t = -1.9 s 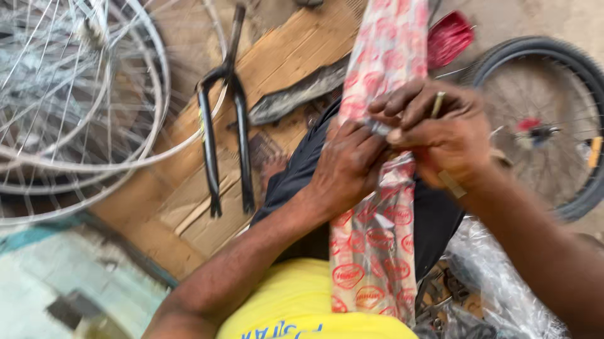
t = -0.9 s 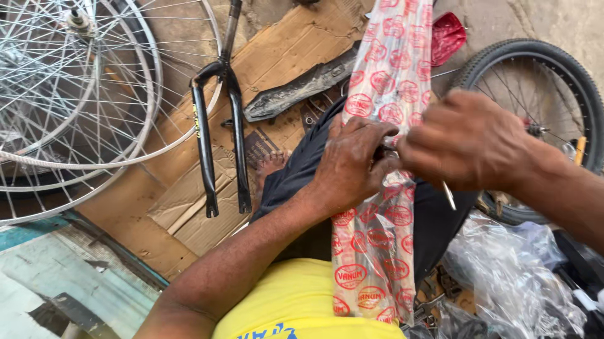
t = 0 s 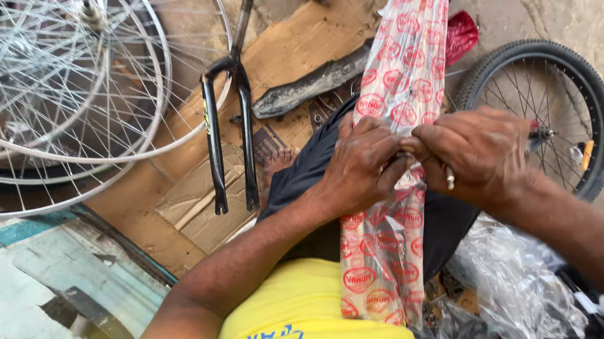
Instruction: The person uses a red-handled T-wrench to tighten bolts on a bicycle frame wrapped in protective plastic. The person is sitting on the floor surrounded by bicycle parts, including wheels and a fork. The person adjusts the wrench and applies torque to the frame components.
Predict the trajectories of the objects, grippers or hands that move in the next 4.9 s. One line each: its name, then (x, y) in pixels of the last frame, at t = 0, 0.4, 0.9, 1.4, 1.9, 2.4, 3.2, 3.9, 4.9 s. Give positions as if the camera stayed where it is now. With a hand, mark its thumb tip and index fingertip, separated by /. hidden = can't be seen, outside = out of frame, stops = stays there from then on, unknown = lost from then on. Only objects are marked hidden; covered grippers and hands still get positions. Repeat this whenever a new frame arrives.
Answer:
bicycle part wrapped in red-printed plastic: (394, 151) (395, 152) (400, 157) (403, 156) (406, 158) (409, 155) (400, 144) (398, 142) (394, 144)
red three-way socket wrench: (439, 153) (443, 160) (476, 160) (462, 163) (453, 161) (453, 168) (460, 160) (455, 156) (449, 151)
left hand: (411, 164)/(409, 147) (411, 169)/(407, 151) (418, 167)/(422, 149) (413, 171)/(421, 161) (421, 170)/(416, 164) (419, 175)/(421, 159) (410, 171)/(418, 141) (428, 163)/(424, 150) (411, 165)/(415, 148)
right hand: (413, 135)/(428, 140) (411, 162)/(423, 142) (492, 164)/(481, 161) (452, 184)/(450, 151) (428, 159)/(454, 151) (414, 171)/(441, 149) (454, 162)/(430, 149) (508, 138)/(457, 122) (497, 141)/(493, 114)

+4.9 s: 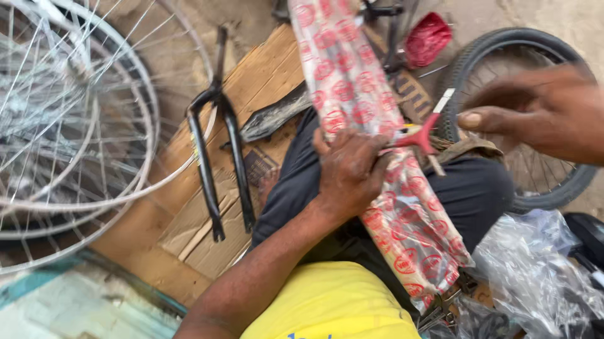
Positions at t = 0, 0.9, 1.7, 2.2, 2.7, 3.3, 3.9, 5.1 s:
bicycle part wrapped in red-printed plastic: (368, 139) (389, 139) (386, 137) (399, 140) (418, 147) (435, 151) (440, 143) (437, 95)
red three-way socket wrench: (421, 137) (420, 136) (417, 131) (414, 143) (411, 138) (441, 165) (424, 133) hidden
left hand: (388, 156)/(387, 140) (391, 156)/(389, 142) (386, 154)/(383, 131) (386, 156)/(385, 144) (385, 150)/(383, 141) (377, 154)/(379, 149) (389, 149)/(381, 139) (400, 98)/(396, 91)
right hand: (459, 121)/(456, 98) (430, 146)/(412, 125) (454, 191)/(442, 185) (428, 159)/(409, 153) (441, 117)/(414, 109) (417, 178)/(410, 163) (453, 77)/(457, 65) (395, 147)/(390, 132)

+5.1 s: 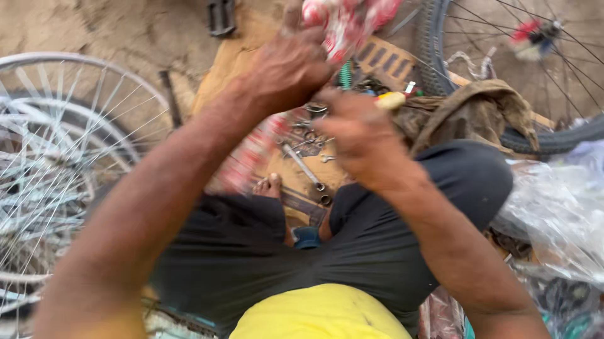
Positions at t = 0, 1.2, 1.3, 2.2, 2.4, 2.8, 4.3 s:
bicycle part wrapped in red-printed plastic: (297, 89) (310, 85) stops
red three-way socket wrench: hidden (331, 79) (330, 68) (285, 43) (283, 43) (288, 41) hidden
bunch of slim steel spanners: (302, 166) (302, 166) (302, 166) (302, 166) (302, 149) (307, 144) hidden
left hand: (324, 79)/(317, 74) (342, 44)/(350, 72) (340, 38)/(347, 58) (308, 29)/(313, 37) (305, 31)/(309, 29) (311, 29)/(317, 27) (312, 19)/(308, 34)
right hand: (333, 137)/(317, 126) (375, 80)/(382, 67) (356, 115)/(357, 102) (313, 162)/(315, 154) (319, 144)/(318, 137) (321, 143)/(322, 138) (367, 76)/(370, 61)

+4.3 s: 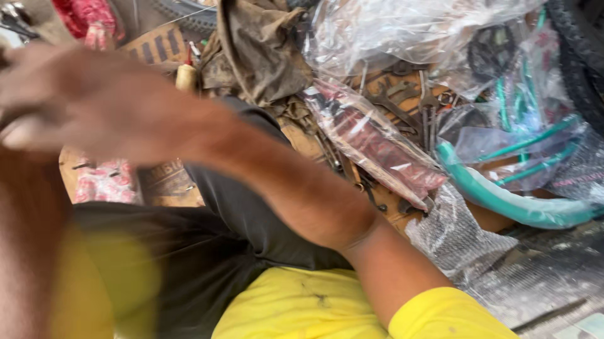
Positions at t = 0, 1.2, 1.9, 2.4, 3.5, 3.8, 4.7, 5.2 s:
red three-way socket wrench: hidden (77, 114) (59, 87) hidden hidden hidden (46, 80) (109, 61)
brown cloth rag: (260, 52) (355, 62) (378, 108) (346, 149) stops
bunch of slim steel spanners: hidden (30, 81) (17, 81) (29, 93) (183, 58) (141, 66) (61, 77) (94, 63)
large flat open-ended spanner: (394, 108) (394, 108) (394, 108) (394, 108) (394, 108) (375, 120) (392, 111) (400, 7)
left hand: outside/(12, 112) (73, 73)/(74, 77) (54, 52)/(66, 68) (57, 69)/(59, 74) (214, 84)/(213, 86) (141, 51)/(139, 46) outside/(31, 40) (116, 16)/(124, 24)
right hand: (42, 115)/(27, 100) (382, 46)/(389, 27) (376, 101)/(382, 94) (272, 152)/(279, 149) (343, 106)/(342, 100) (363, 132)/(374, 118) (375, 121)/(384, 112) outside

